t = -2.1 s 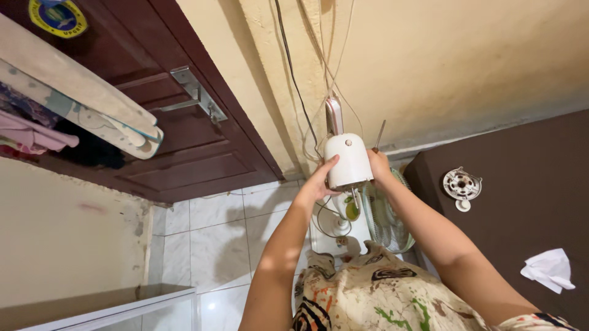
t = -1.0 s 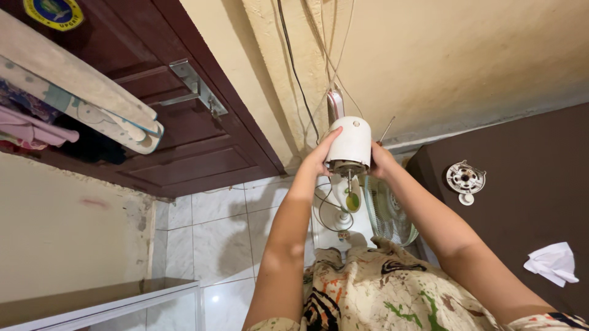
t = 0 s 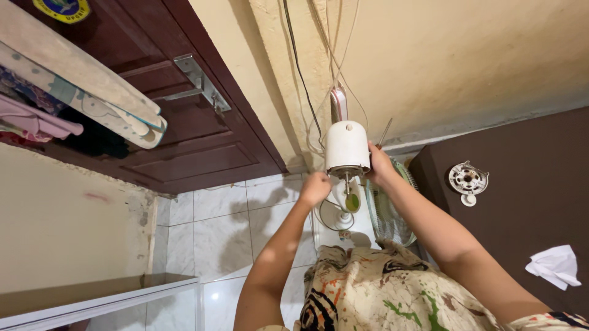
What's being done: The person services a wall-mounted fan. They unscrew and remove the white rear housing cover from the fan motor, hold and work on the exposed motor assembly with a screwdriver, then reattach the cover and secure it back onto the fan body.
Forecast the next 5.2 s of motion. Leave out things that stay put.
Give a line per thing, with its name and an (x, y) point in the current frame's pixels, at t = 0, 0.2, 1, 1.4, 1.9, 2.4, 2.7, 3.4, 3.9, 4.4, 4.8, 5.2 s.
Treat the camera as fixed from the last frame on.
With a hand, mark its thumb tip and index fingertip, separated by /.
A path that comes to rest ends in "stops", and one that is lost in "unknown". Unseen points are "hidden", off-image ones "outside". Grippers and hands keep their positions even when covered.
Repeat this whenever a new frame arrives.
white fan motor housing: (347, 147) (343, 143) (343, 141) (340, 142) (343, 147) (347, 151) (355, 153) (368, 151) (359, 159) (348, 161) (322, 161) (310, 162)
dark-handled screwdriver: (380, 144) (379, 144) (387, 125) (367, 118) (371, 120) (388, 141) (396, 163) (406, 139) (383, 143) (372, 146) (344, 153) (331, 154)
left hand: (330, 176)/(331, 179) (352, 175)/(339, 175) (337, 181)/(319, 149) (350, 195)/(316, 156) (329, 187)/(318, 149) (309, 173)/(324, 139) (314, 152)/(341, 128) (334, 150)/(343, 119) (380, 149)/(353, 136) (352, 144)/(340, 141) (326, 141)/(315, 137) (309, 140)/(302, 138)
right hand: (368, 135)/(356, 140) (368, 135)/(358, 139) (377, 117)/(367, 121) (355, 116)/(346, 118) (358, 115)/(355, 127) (376, 134)/(373, 139) (385, 159)/(384, 158) (393, 132)/(384, 135) (373, 141)/(369, 151) (363, 146)/(356, 154) (333, 147)/(321, 153) (321, 153)/(305, 154)

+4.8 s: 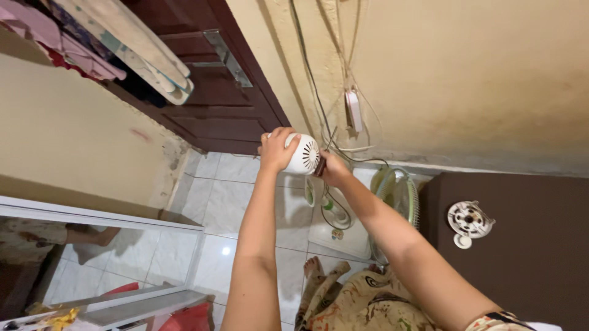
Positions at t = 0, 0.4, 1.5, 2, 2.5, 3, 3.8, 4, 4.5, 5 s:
white fan motor housing: (299, 154) (288, 151) (340, 168) (344, 168) (340, 174) (362, 168) (356, 164) stops
dark-handled screwdriver: (326, 152) (313, 150) (370, 158) (374, 156) (373, 162) (391, 153) (417, 146) (412, 137) (415, 144) (405, 123)
left hand: (301, 135)/(296, 130) (286, 130)/(284, 127) (352, 162)/(328, 134) (356, 164)/(323, 132) (352, 169)/(322, 134) (328, 167)/(327, 153) (339, 189)/(333, 141) (348, 192)/(342, 137) (345, 185)/(342, 140) (344, 185)/(342, 140)
right hand: (316, 143)/(305, 146) (304, 146)/(290, 143) (360, 153)/(340, 153) (362, 153)/(342, 153) (360, 161)/(343, 158) (373, 153)/(359, 158) (405, 136)/(405, 143) (396, 133)/(399, 140) (398, 142)/(404, 148) (387, 125)/(392, 131)

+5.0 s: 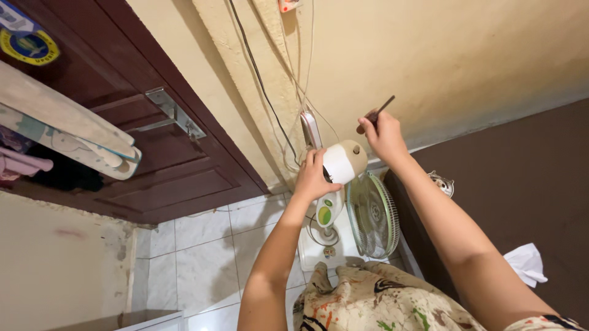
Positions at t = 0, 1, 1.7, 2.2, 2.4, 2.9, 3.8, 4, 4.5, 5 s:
white fan motor housing: (344, 162) (340, 164) (341, 160) (346, 159) (340, 162) (314, 170) (310, 158) stops
dark-handled screwdriver: (375, 115) (379, 149) (373, 159) (378, 151) (369, 149) (329, 144) (335, 164) (331, 170) stops
left hand: (340, 187)/(324, 148) (336, 171)/(314, 141) (328, 156)/(320, 151) (342, 163)/(322, 162) (336, 171)/(319, 170) (306, 185)/(299, 189) (287, 165)/(290, 165) (296, 176)/(293, 164) (304, 180)/(296, 165) (301, 180)/(294, 162)
right hand: (362, 121)/(366, 125) (368, 147)/(368, 150) (366, 148)/(361, 151) (367, 140)/(369, 143) (358, 138)/(363, 141) (313, 139)/(311, 145) (320, 167)/(335, 169) (322, 174)/(332, 164) (327, 183)/(335, 163) (329, 178)/(332, 159)

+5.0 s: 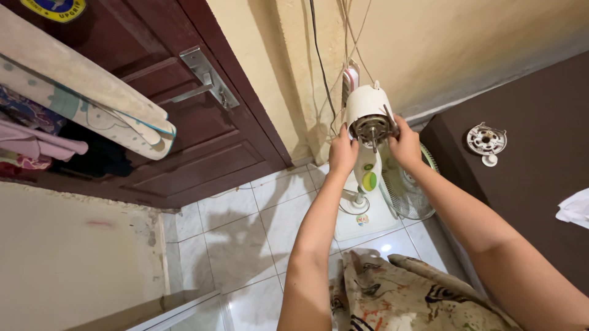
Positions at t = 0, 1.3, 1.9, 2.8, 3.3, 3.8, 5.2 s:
white fan motor housing: (369, 111) (372, 118) (380, 121) (361, 145) (371, 139) (372, 131) (375, 128)
dark-handled screwdriver: (392, 124) (405, 143) (415, 139) (397, 155) (403, 153) (403, 144) (406, 141)
left hand: (356, 139)/(346, 121) (383, 157)/(374, 135) (390, 150)/(380, 139) (382, 169)/(366, 153) (374, 173)/(356, 151) (368, 157)/(346, 124) (369, 156)/(347, 117)
right hand: (390, 133)/(392, 112) (392, 138)/(387, 139) (401, 143)/(399, 139) (388, 164)/(381, 161) (395, 158)/(390, 155) (384, 151)/(385, 143) (386, 155)/(387, 155)

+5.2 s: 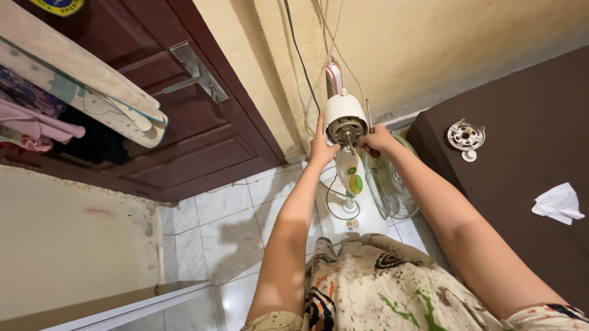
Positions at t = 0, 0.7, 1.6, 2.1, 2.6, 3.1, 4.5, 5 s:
white fan motor housing: (345, 117) (346, 119) (344, 119) (345, 120) (346, 122) (343, 126) (338, 128) (337, 122)
dark-handled screwdriver: (371, 128) (372, 128) (361, 87) (348, 86) (340, 90) (339, 88) (366, 137) (364, 135)
left hand: (341, 143)/(320, 107) (341, 145)/(321, 110) (350, 134)/(328, 83) (350, 134)/(332, 89) (350, 135)/(335, 95) (345, 141)/(330, 99) (338, 159)/(324, 133) (336, 145)/(329, 124)
right hand: (353, 141)/(355, 141) (355, 142)/(355, 133) (348, 89)/(341, 80) (339, 95)/(338, 91) (341, 98)/(342, 94) (329, 105)/(339, 103) (356, 149)/(357, 126) (348, 137)/(345, 127)

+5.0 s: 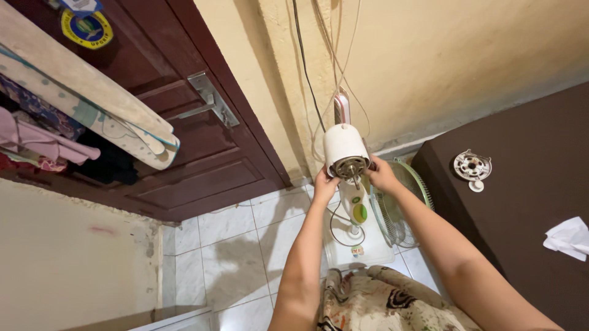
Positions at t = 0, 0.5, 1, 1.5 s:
right hand: (356, 165)/(353, 155) (355, 168)/(354, 142) (360, 164)/(362, 141) (359, 163)/(354, 162)

